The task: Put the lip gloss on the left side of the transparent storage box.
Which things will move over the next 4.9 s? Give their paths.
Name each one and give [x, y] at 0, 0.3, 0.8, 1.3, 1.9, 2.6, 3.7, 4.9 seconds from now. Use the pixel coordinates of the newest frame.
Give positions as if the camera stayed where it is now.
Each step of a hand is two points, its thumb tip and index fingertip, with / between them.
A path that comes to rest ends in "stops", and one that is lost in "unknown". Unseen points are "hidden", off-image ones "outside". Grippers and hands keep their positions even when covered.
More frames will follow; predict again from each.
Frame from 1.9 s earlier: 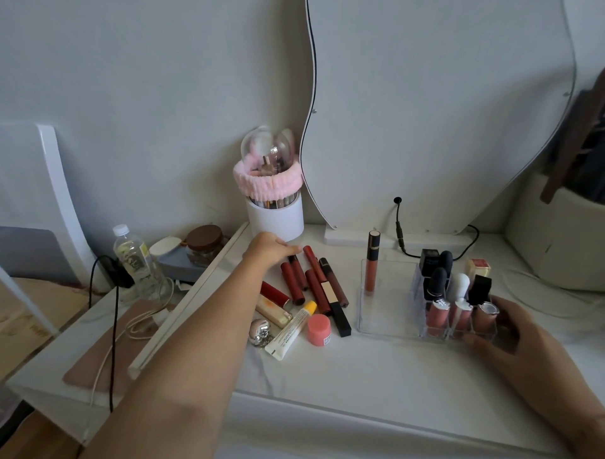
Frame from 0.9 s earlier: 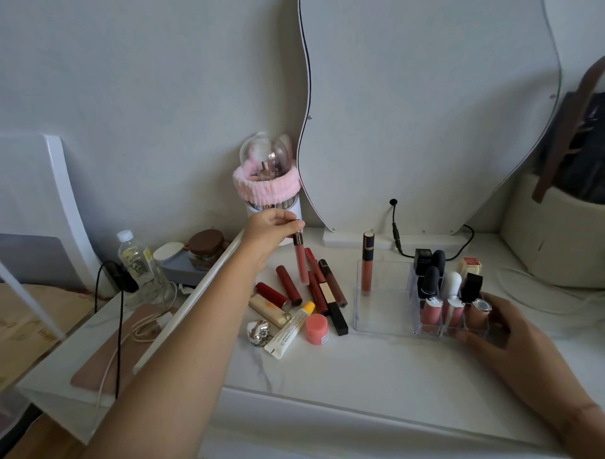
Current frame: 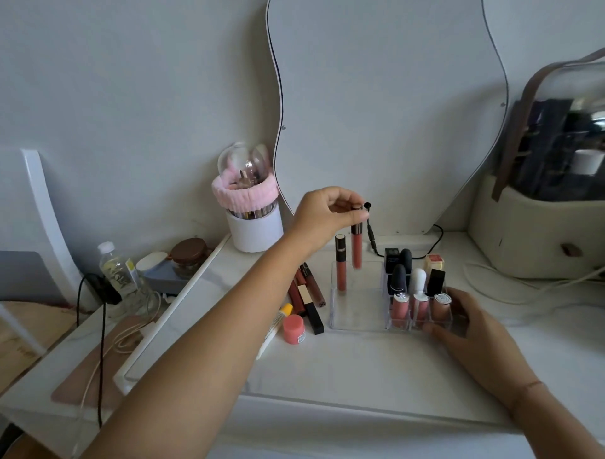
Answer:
coral lip gloss with black cap: [357, 238] [352, 258] [352, 265] stops
bright red lip gloss: [296, 270] [296, 270] [296, 270] [296, 270] [296, 272] [295, 275] [353, 190] [362, 264]
left hand: [367, 215]/[364, 202] [361, 235]/[356, 223] [361, 243]/[356, 228] [294, 251]/[286, 255] [294, 255]/[284, 257] [307, 255]/[290, 254] [362, 162]/[362, 144] [377, 253]/[375, 236]

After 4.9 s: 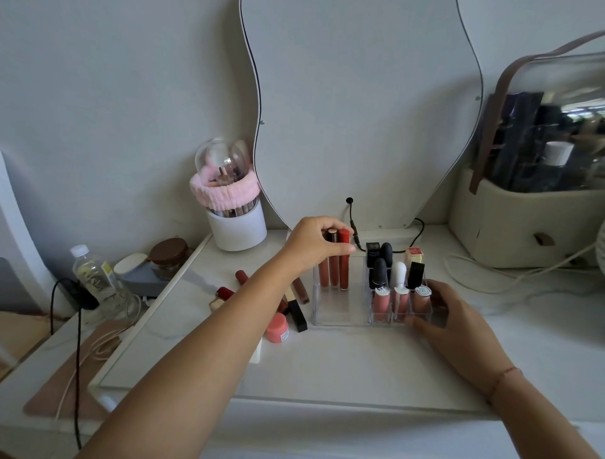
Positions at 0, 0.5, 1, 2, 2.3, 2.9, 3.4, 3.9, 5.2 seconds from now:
brownish lip gloss with black cap: [300, 288] [300, 288] [300, 288] [293, 228] [334, 209] [359, 246] [357, 258] stops
dark red lip gloss tube: [243, 278] [243, 278] [243, 278] [243, 278] [243, 278] [243, 278] [243, 278] [243, 278] [267, 237]
left hand: [358, 248]/[356, 230] [352, 237]/[348, 222] [303, 248]/[287, 257] [293, 198]/[290, 193] [333, 170]/[331, 157] [371, 227]/[367, 212] [368, 241]/[365, 224] [315, 216]/[313, 210] [268, 217]/[263, 204]

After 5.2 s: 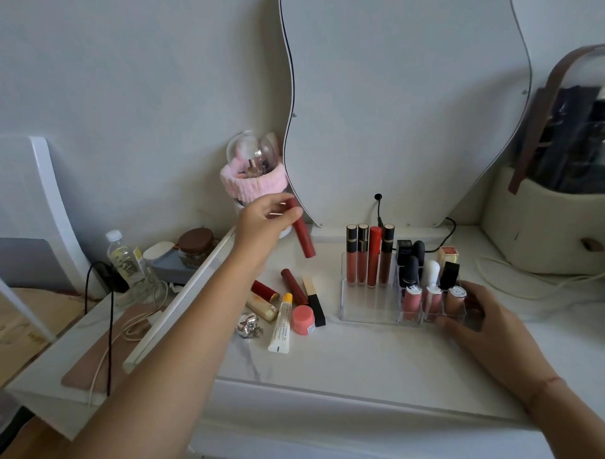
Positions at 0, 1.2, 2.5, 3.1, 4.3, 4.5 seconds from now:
dark red lip gloss tube: [302, 229] [361, 275] stops
dark red lip gloss tube: [293, 287] [293, 287] [292, 283] [364, 241] [361, 268] [361, 268]
left hand: [299, 210]/[295, 197] [310, 248]/[302, 247] [309, 262]/[299, 259] [372, 224]/[368, 207] [376, 257]/[364, 240] [359, 249]/[345, 235]

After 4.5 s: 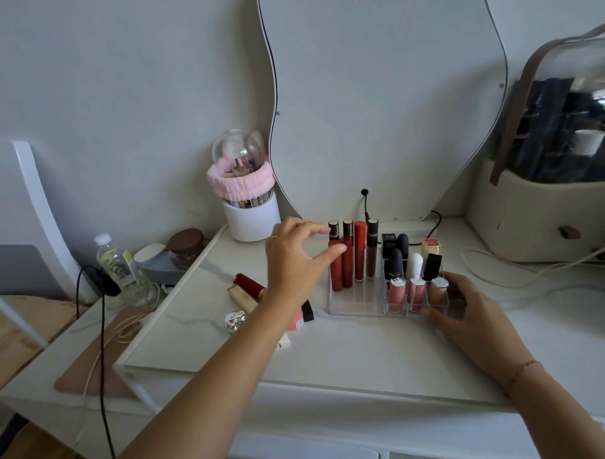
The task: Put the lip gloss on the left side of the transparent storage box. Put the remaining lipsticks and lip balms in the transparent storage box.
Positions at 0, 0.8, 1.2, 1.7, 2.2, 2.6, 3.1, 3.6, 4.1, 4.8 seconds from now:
slim black and gold lipstick: [306, 309] [303, 300] [293, 283] [316, 232] [373, 257] [371, 262] stops
red lipstick with silver end: [250, 287] [250, 287] [250, 287] [250, 287] [250, 287] [250, 287] [250, 287] [250, 287] [253, 281] [338, 270]
left hand: [343, 244]/[330, 231] [315, 275]/[296, 274] [309, 262]/[304, 259] [304, 199]/[303, 187] [376, 243]/[376, 228] [372, 249]/[374, 239] [366, 239]/[370, 232] [266, 275]/[239, 267] [277, 281]/[252, 249] [345, 257]/[335, 236]

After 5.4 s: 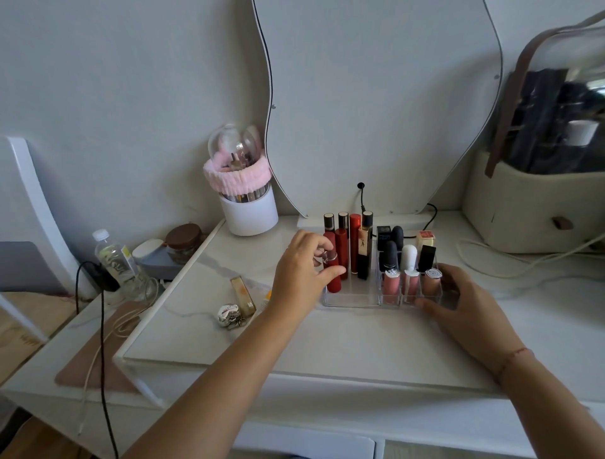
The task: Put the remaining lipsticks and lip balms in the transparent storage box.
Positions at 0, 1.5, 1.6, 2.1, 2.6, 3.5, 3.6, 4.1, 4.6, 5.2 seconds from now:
gold lipstick with red end: [243, 296] [292, 246] [320, 241] [350, 260] [348, 263] stops
white lip balm tube with yellow cap: [268, 297] [268, 297] [268, 297] hidden hidden [258, 317] [262, 311] [273, 244] [367, 255] [367, 260]
left hand: [344, 269]/[331, 250] [296, 233]/[295, 215] [324, 229]/[321, 209] [358, 256]/[350, 238] [349, 254]/[341, 235] [271, 326]/[262, 298] [269, 321]/[262, 297] [268, 242]/[271, 230] [379, 235]/[381, 233] [379, 238]/[372, 230]

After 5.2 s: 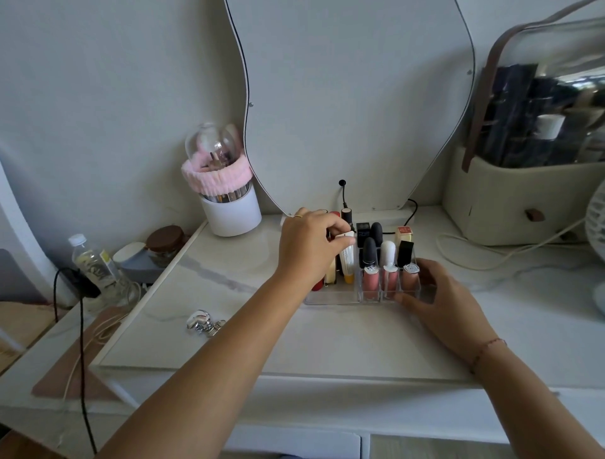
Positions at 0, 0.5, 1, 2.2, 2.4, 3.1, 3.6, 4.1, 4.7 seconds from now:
shiny silver round-topped lip balm: [202, 324] [202, 324] [202, 324] [205, 302] [256, 265] [318, 263] [323, 281] [318, 290] [320, 290]
left hand: [357, 235]/[351, 227] [349, 231]/[349, 227] [350, 234]/[343, 221] [226, 303]/[221, 287] [275, 272]/[268, 250] [321, 268]/[326, 242] [322, 285]/[329, 261] [328, 286]/[327, 278] [275, 317]/[271, 295]

